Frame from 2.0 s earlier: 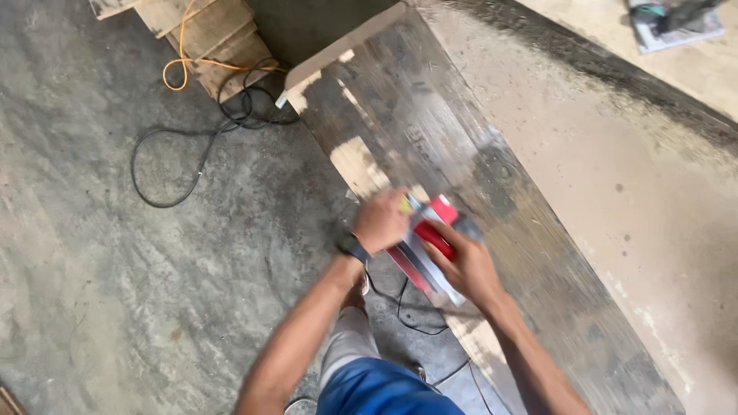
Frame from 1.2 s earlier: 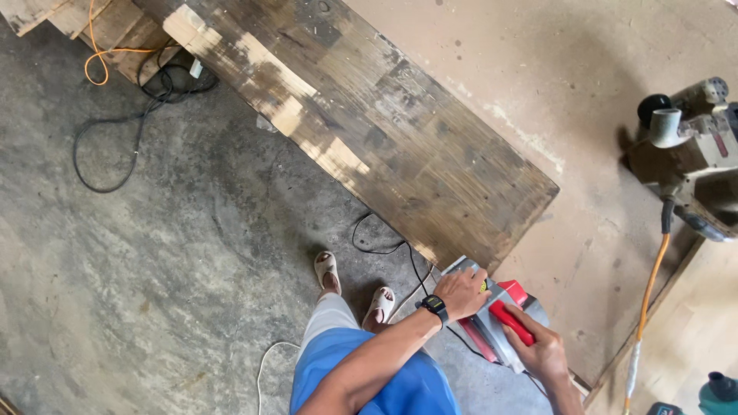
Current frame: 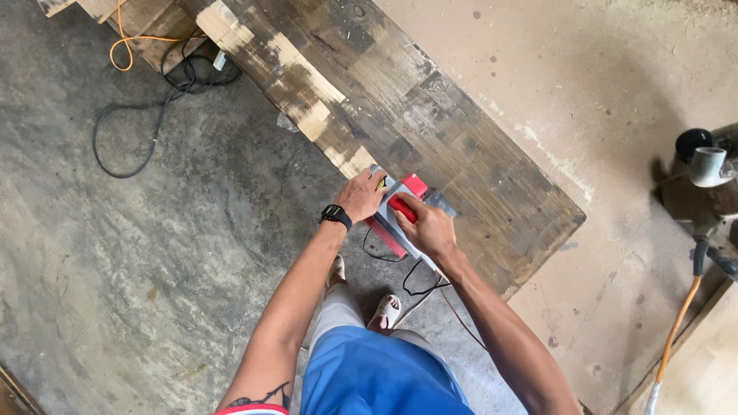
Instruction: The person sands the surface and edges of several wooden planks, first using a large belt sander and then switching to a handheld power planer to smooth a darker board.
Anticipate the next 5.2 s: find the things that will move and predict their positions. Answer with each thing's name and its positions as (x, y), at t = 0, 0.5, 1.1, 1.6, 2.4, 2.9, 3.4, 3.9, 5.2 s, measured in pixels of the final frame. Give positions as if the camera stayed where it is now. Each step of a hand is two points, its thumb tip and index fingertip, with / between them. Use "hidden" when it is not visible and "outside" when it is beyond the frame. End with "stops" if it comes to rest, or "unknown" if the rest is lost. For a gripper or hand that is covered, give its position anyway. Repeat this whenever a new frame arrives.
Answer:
red and grey power planer: (400, 212) (350, 152) (228, 42) outside outside (452, 245) (518, 335) (498, 290) (371, 153)
left hand: (389, 190)/(385, 178) (340, 132)/(337, 121) (222, 37)/(221, 23) outside outside (445, 217)/(439, 207) (513, 305)/(505, 291) (488, 262)/(483, 248) (486, 293)/(483, 285)
right hand: (397, 215)/(398, 197) (344, 150)/(345, 133) (209, 35)/(214, 23) outside outside (456, 249)/(459, 226) (526, 340)/(532, 319) (502, 292)/(505, 273) (364, 140)/(367, 127)

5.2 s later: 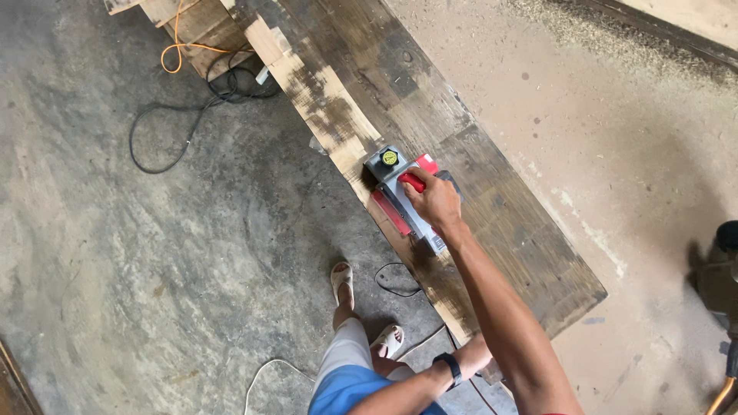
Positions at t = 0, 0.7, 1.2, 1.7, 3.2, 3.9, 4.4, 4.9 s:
red and grey power planer: (408, 196) (345, 130) (291, 35) outside (517, 297) (540, 369) (500, 304) (451, 236)
left hand: (506, 355)/(504, 347) (312, 263)/(319, 259) (293, 198)/(298, 193) (279, 165)/(275, 149) (392, 335)/(393, 326) (402, 324)/(399, 332) (441, 385)/(447, 352) (454, 388)/(448, 387)
right hand: (404, 183)/(408, 170) (339, 104)/(344, 96) (281, 18)/(287, 11) outside (530, 299)/(537, 273) (551, 381)/(554, 358) (511, 306)/(512, 286) (456, 231)/(457, 217)

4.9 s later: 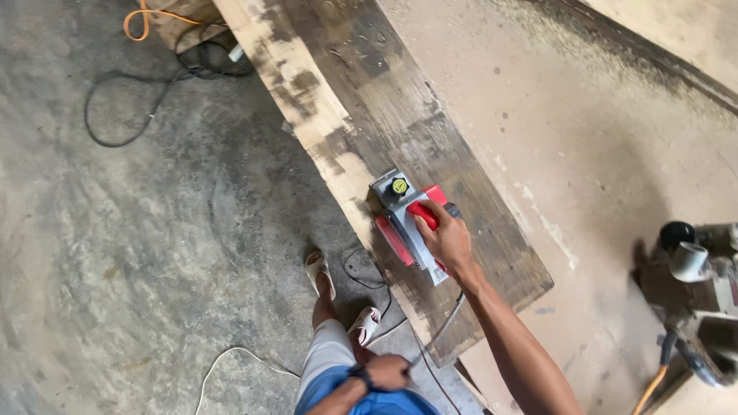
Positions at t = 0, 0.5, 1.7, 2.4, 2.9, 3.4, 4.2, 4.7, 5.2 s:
red and grey power planer: (412, 222) (381, 175) (284, 18) outside outside (433, 197) (486, 330) (448, 272) (405, 206)
left hand: (409, 376)/(404, 375) (294, 240)/(290, 232) outside outside outside (432, 166)/(420, 160) (484, 297)/(476, 287) (446, 242)/(436, 229) (417, 304)/(420, 289)
right hand: (416, 217)/(419, 203) (376, 158)/(381, 146) outside outside outside (438, 198)/(447, 181) (491, 339)/(499, 316) (447, 272)/(452, 255) (405, 197)/(408, 187)

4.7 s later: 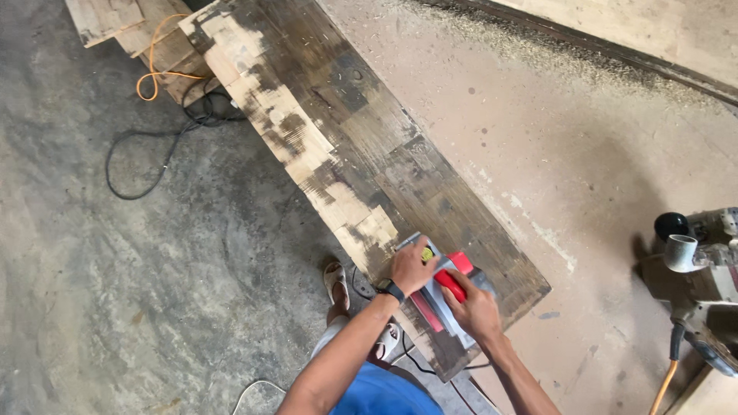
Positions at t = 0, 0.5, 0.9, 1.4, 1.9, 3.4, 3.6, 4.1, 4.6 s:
red and grey power planer: (444, 289) (394, 231) (386, 225) (367, 204) (319, 132) outside outside (325, 94) (506, 363)
left hand: (439, 260)/(428, 248) (419, 324)/(422, 308) (463, 384)/(469, 376) (317, 257)/(315, 250) (268, 169)/(276, 168) (234, 101)/(242, 110) (239, 105)/(246, 114) (245, 104)/(237, 96) (494, 320)/(484, 309)
right hand: (442, 290)/(446, 273) (392, 223)/(395, 213) (381, 212)/(386, 201) (360, 186)/(366, 177) (312, 117)/(320, 110) outside outside (325, 78)/(340, 69) (503, 359)/(512, 334)

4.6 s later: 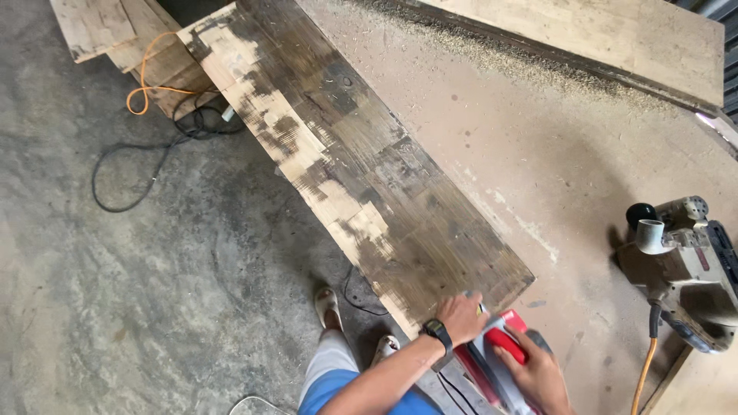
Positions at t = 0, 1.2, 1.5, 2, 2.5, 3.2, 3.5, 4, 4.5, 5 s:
red and grey power planer: (499, 352) (449, 307) (433, 283) (407, 244) (386, 221) (346, 170) (311, 125) (250, 45) (225, 14) outside
left hand: (486, 311)/(476, 301) (446, 274)/(441, 269) (429, 252)/(426, 243) (383, 234)/(377, 221) (472, 372)/(467, 368) (291, 265)/(278, 277) (267, 208)/(285, 216) (271, 161)/(275, 164) (274, 164)/(285, 169) (270, 154)/(282, 161)
right hand: (496, 347)/(504, 323) (453, 307)/(456, 289) (428, 281)/(432, 265) (399, 241)/(403, 228) (384, 207)/(391, 198) (340, 150)/(345, 144) (305, 106)/(311, 102) (243, 30)/(251, 29) outside outside

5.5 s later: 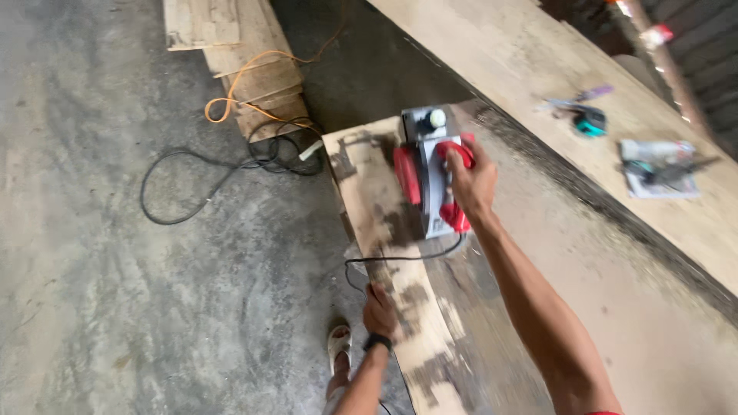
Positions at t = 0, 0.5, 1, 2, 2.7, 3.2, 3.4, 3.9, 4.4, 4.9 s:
red and grey power planer: (435, 173) outside outside outside outside outside outside outside outside outside
left hand: (377, 287)/(377, 287) outside outside outside outside outside outside outside outside outside
right hand: (448, 154)/(459, 139) outside outside outside outside outside outside outside outside outside

